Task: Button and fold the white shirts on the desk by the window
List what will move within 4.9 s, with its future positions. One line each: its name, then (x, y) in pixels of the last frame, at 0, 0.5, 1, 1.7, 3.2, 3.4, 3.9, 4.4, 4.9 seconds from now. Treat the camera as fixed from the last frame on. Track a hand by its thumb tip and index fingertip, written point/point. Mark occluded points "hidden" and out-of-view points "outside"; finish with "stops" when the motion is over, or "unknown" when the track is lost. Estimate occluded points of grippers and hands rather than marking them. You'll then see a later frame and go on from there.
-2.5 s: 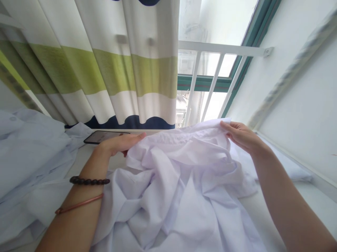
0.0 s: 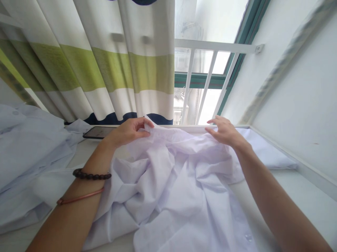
left hand: (151, 135)/(153, 129) (167, 136)/(170, 128) (155, 132)/(157, 121) (150, 129)/(151, 130) (138, 140)/(140, 139) (144, 141)/(143, 139) (154, 142)/(156, 140) (147, 136)/(150, 129) (153, 145)/(154, 137)
right hand: (207, 129)/(207, 124) (175, 142)/(173, 129) (182, 137)/(186, 137) (179, 146)/(195, 141) (191, 141)/(192, 141) (193, 140)/(188, 137) (187, 141)/(188, 141) (195, 130)/(202, 133) (193, 135)/(199, 138)

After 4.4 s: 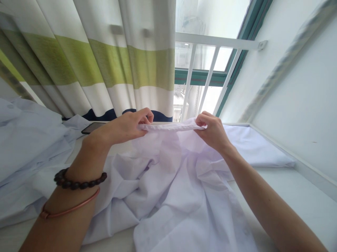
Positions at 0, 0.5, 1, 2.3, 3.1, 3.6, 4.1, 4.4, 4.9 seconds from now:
left hand: (147, 132)/(150, 125) (154, 141)/(154, 133) (148, 134)/(152, 134) (161, 146)/(159, 143) (165, 147)/(164, 134) (159, 142)/(156, 140) (158, 142)/(157, 138) (151, 140)/(156, 139) (161, 152)/(157, 145)
right hand: (196, 127)/(202, 129) (194, 132)/(199, 135) (191, 140)/(187, 141) (189, 140)/(185, 142) (196, 134)/(190, 137) (177, 152)/(174, 152) (184, 143)/(187, 140) (185, 155)/(185, 155) (186, 143)/(190, 143)

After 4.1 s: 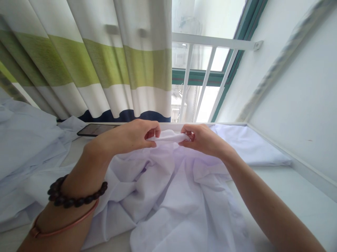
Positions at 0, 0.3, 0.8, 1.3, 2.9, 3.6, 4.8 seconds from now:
left hand: (154, 143)/(154, 139) (148, 141)/(153, 140) (158, 153)/(154, 146) (152, 147)/(146, 143) (158, 133)/(159, 131) (152, 125)/(150, 129) (150, 133)/(153, 131)
right hand: (181, 144)/(184, 140) (183, 156)/(182, 156) (184, 144)/(187, 144) (188, 138)/(186, 139) (180, 145)/(183, 145) unknown

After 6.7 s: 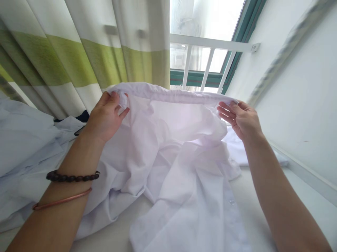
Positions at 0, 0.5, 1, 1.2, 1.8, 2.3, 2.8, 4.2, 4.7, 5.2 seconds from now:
white button-up shirt: (171, 167) (171, 175) (171, 174) (173, 183) (169, 187) (169, 188) (169, 187) (171, 173) (169, 175) (178, 180)
left hand: (121, 94)/(120, 98) (134, 116)/(133, 121) (135, 106)/(133, 109) (149, 129)/(142, 121) (174, 145)/(168, 163) (159, 164)/(162, 166) (165, 166)/(162, 167) (97, 103)/(102, 103) (91, 103)/(95, 100) (128, 124)/(127, 124)
right hand: (229, 102)/(229, 103) (236, 101)/(236, 102) unknown

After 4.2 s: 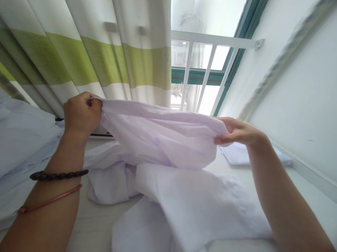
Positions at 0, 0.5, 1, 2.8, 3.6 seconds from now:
white button-up shirt: (171, 172) (170, 174) (179, 179) (178, 179) (177, 184)
left hand: (98, 102)/(102, 102) (91, 102)/(96, 99) (129, 123)/(128, 122) (121, 113)/(125, 111) (152, 145)/(147, 129)
right hand: (212, 143)/(200, 136) (221, 111)/(226, 116) (243, 104)/(221, 116) (231, 113)/(223, 119) (203, 140)/(205, 139)

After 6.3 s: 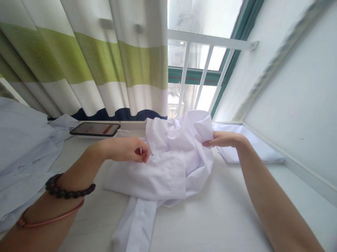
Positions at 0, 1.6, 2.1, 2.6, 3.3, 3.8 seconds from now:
white button-up shirt: (167, 165) (167, 155) (165, 160) (168, 147) (169, 176) (167, 174)
left hand: (142, 160)/(144, 163) (130, 143)/(134, 136) (153, 174)/(162, 165) (136, 154)/(142, 148) (175, 170)/(177, 157) (175, 160)/(176, 161)

